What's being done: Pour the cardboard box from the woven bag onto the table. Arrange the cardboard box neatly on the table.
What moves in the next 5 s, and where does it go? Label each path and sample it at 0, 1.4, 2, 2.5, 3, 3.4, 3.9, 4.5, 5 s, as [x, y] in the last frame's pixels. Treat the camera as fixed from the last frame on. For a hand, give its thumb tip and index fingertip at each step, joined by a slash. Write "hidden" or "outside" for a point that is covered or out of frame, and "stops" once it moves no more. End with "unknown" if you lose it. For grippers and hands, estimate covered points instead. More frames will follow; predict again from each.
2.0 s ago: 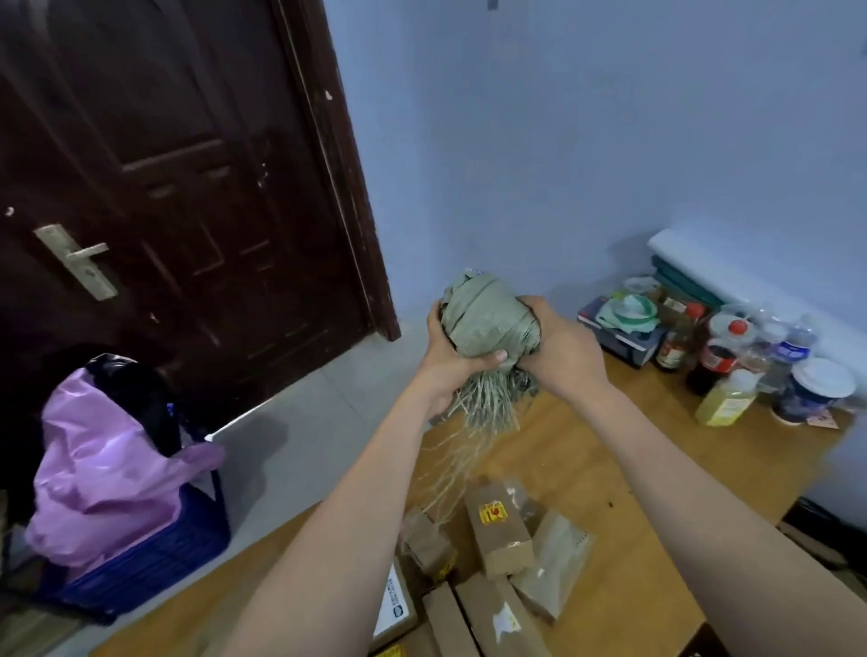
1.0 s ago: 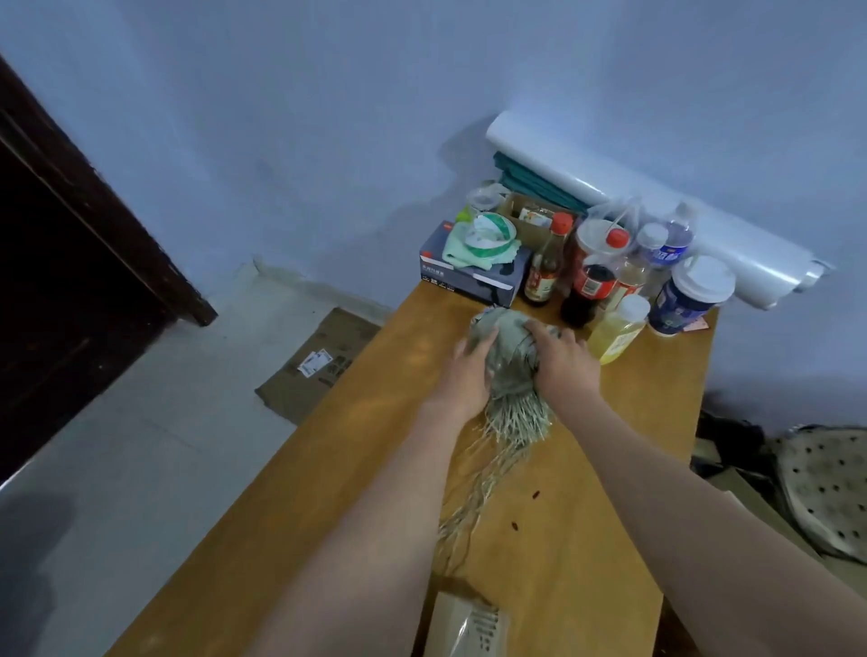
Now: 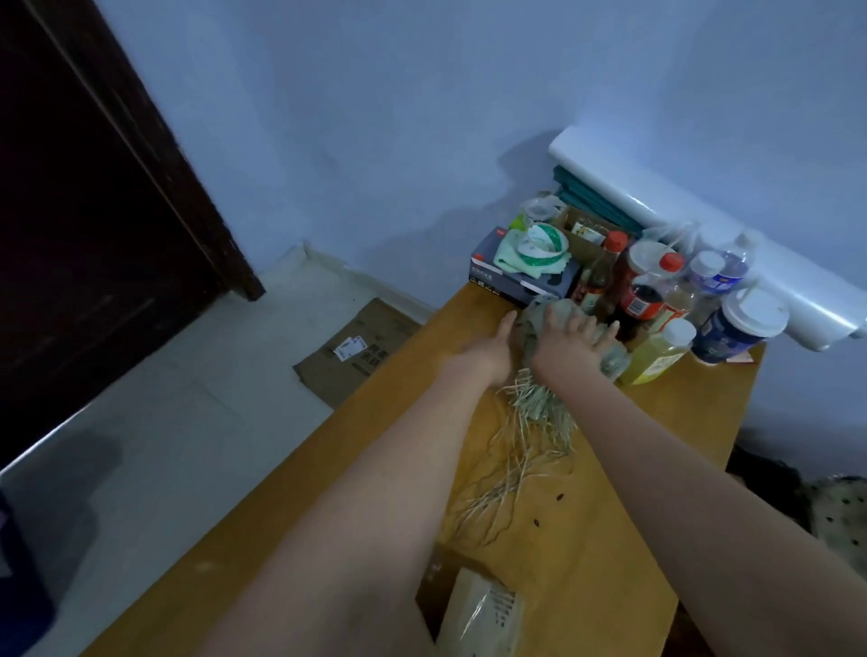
grey-green woven bag: [562, 355] hidden [545, 379] stops
left hand: [501, 369]/[511, 309] outside outside outside outside outside outside outside outside
right hand: [549, 349]/[555, 298] outside outside outside outside outside outside outside outside

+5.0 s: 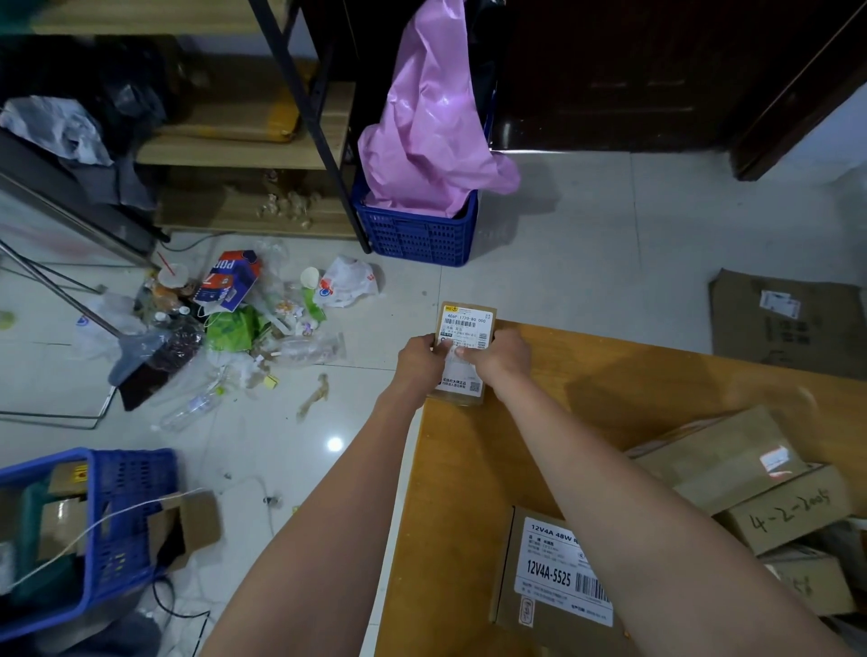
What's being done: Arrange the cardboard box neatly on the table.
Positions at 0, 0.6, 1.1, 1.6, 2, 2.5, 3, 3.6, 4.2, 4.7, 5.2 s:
small cardboard box with white label and yellow sticker: outside outside outside outside outside outside [645, 400] [579, 366] [556, 373] [542, 353] [529, 366]
long taped cardboard box: [715, 461] [715, 461] [715, 461] [711, 490] [734, 501] [708, 472] stops
left hand: [444, 340]/[448, 341] [457, 326]/[442, 309] [714, 377]/[699, 350] outside [860, 514]/[846, 454] outside [673, 385]/[607, 353] [578, 376]/[559, 354] [532, 339]/[503, 304] [542, 349]/[516, 325] [466, 344]/[443, 329]
right hand: [454, 351]/[473, 349] [537, 345]/[559, 335] [820, 441]/[842, 397] outside outside outside [687, 410]/[702, 366] [607, 380]/[588, 365] [582, 352]/[587, 297] [531, 350]/[553, 350] [532, 361]/[546, 361]

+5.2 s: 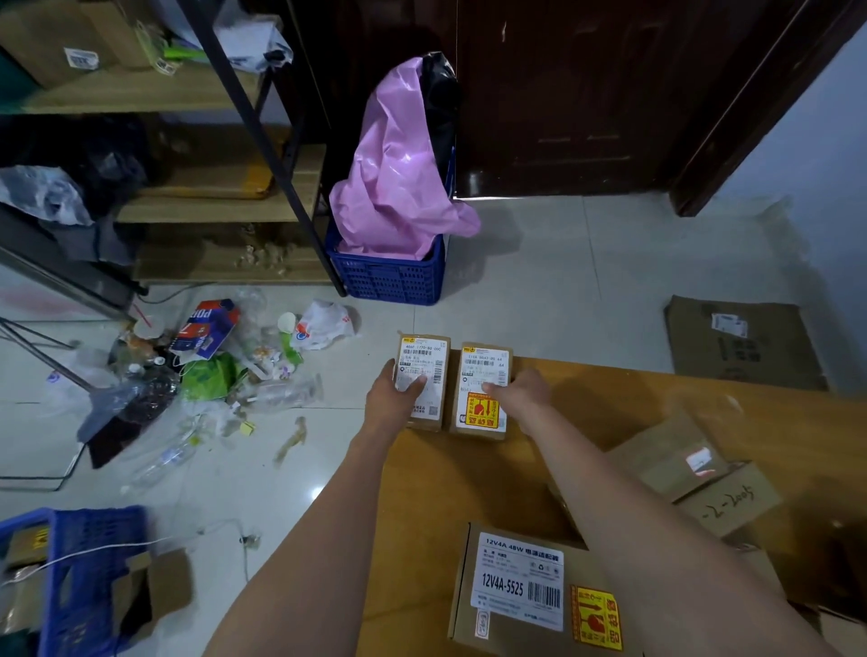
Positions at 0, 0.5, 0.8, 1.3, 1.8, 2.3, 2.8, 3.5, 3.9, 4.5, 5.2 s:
small cardboard box marked 4-2-2005: [732, 499] [732, 499] [732, 499] [732, 499] [732, 499] [732, 499] [726, 515] [710, 519] outside [742, 487] [589, 442]
long taped cardboard box: [657, 463] [657, 463] [657, 463] [657, 463] [657, 463] [662, 487] [654, 486] [652, 480] [694, 518] [707, 533] [707, 533]
left hand: [422, 373]/[402, 360] [419, 380]/[409, 374] [421, 381]/[409, 374] [447, 351]/[418, 323] [638, 405]/[620, 367] [695, 519]/[688, 479] [638, 499]/[629, 456] [625, 481]/[622, 441] [657, 496]/[667, 466] [703, 406]/[676, 391] [571, 447]/[548, 434]
right hand: [484, 385]/[498, 385] [475, 383]/[486, 382] [476, 382]/[488, 381] [528, 363]/[556, 346] [774, 459]/[786, 428] [791, 612]/[778, 568] [760, 539]/[787, 511] [717, 481]/[769, 465] [854, 446]/outside [780, 474]/[744, 445] [591, 457]/[591, 444]

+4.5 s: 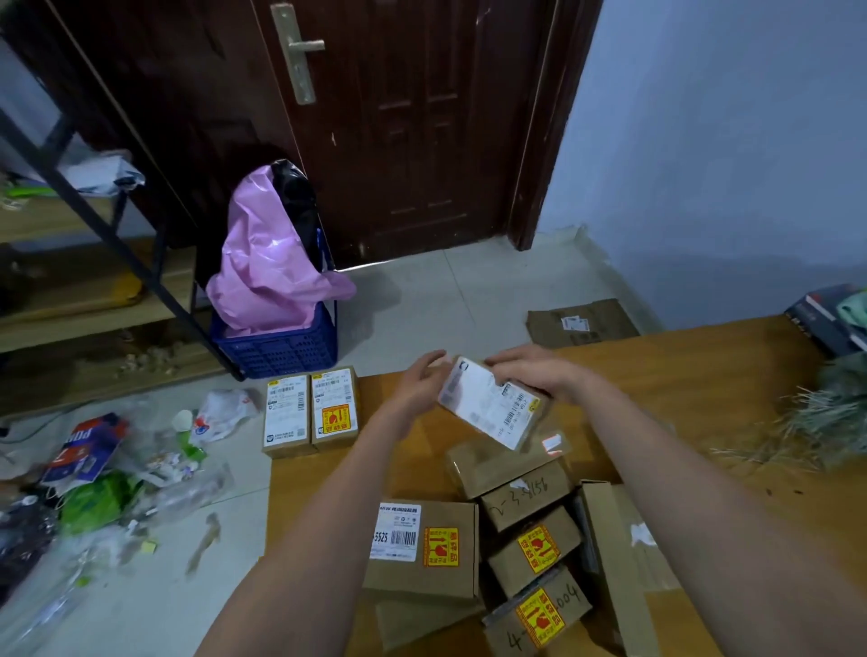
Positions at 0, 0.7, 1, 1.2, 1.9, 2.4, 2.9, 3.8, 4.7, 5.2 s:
small cardboard box marked 4-2-2005: [490, 402] [394, 404] [387, 411] [383, 407] [386, 397] [383, 396] stops
left hand: [452, 356]/[449, 356] [375, 408]/[371, 410] [356, 423]/[351, 426] [317, 433]/[322, 431] [296, 406]/[261, 400] [306, 406]/[279, 406] [307, 406]/[278, 408] [305, 408]/[275, 406] [313, 394]/[286, 379] [460, 402]/[442, 375]
right hand: [497, 383]/[482, 374] [389, 409]/[403, 408] [385, 414]/[395, 409] [383, 412]/[392, 405] [388, 400]/[400, 396] [385, 401]/[399, 395] [385, 402]/[397, 399] [383, 402]/[395, 399] [405, 377]/[423, 371] [526, 392]/[542, 387]

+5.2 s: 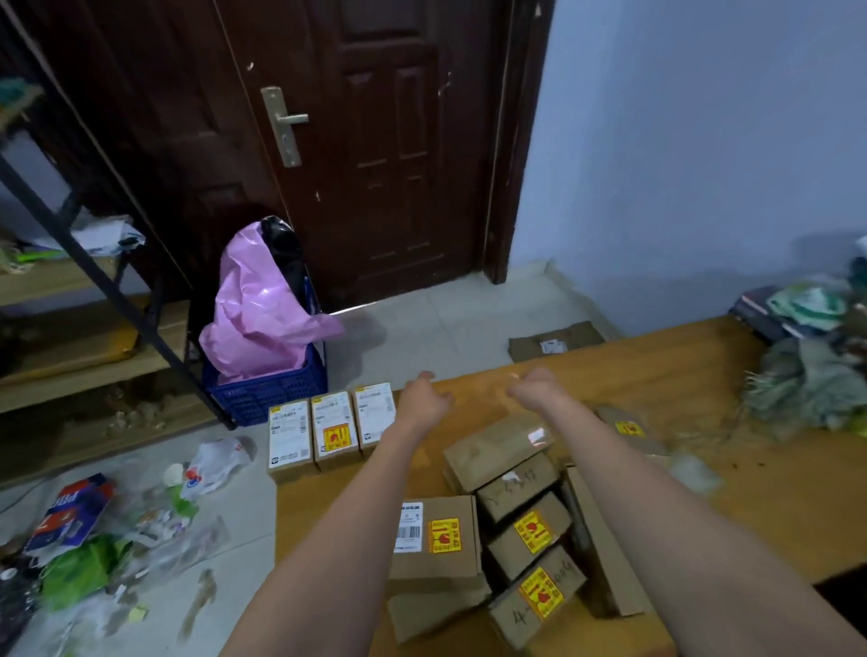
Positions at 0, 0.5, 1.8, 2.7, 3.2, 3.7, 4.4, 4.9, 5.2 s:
small cardboard box marked 2-3-3155: [518, 486] [509, 493] [486, 440] [323, 494] [323, 504] [341, 501] [296, 533] [301, 533] [295, 513]
long taped cardboard box: [496, 450] [505, 439] [492, 431] stops
flat cardboard box labelled 12V4A-5525: [427, 538] [427, 538] [427, 538] [413, 542] [417, 533] [453, 492] [472, 478] [464, 476] [464, 476]
left hand: [450, 398]/[432, 379] [488, 458]/[484, 440] [442, 404]/[441, 408] [303, 473]/[299, 480] [309, 470]/[309, 481] [334, 466]/[328, 473] [288, 503]/[289, 514] [284, 512]/[275, 521] [279, 503]/[282, 510]
right hand: [506, 384]/[521, 382] [528, 478]/[521, 472] [473, 413]/[488, 417] [364, 475]/[362, 463] [397, 582]/[377, 500] [468, 504]/[456, 486] [396, 500]/[391, 488] [306, 542]/[318, 528] [300, 523]/[310, 516]

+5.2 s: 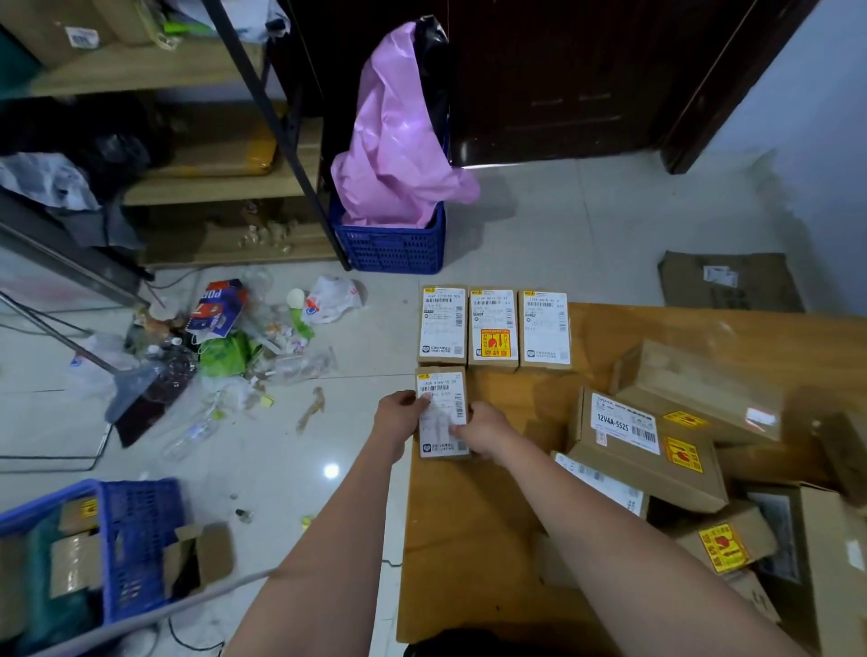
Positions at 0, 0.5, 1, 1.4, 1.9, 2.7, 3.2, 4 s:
small cardboard box with white label: [603, 488] [603, 488] [603, 488] [603, 488] [601, 504] [593, 494] [553, 443] [500, 420]
left hand: [427, 397]/[428, 403] [426, 392]/[429, 399] [421, 383]/[415, 390] [493, 373]/[500, 379] [566, 470]/[545, 450] [565, 484]/[542, 447] [538, 400]/[520, 378] [438, 398]/[409, 388]
right hand: [449, 426]/[455, 418] [446, 423]/[453, 417] [452, 419]/[465, 409] [550, 447]/[545, 455] [618, 500]/[607, 472] [610, 498]/[621, 470] [553, 445]/[558, 426] [510, 416]/[524, 413]

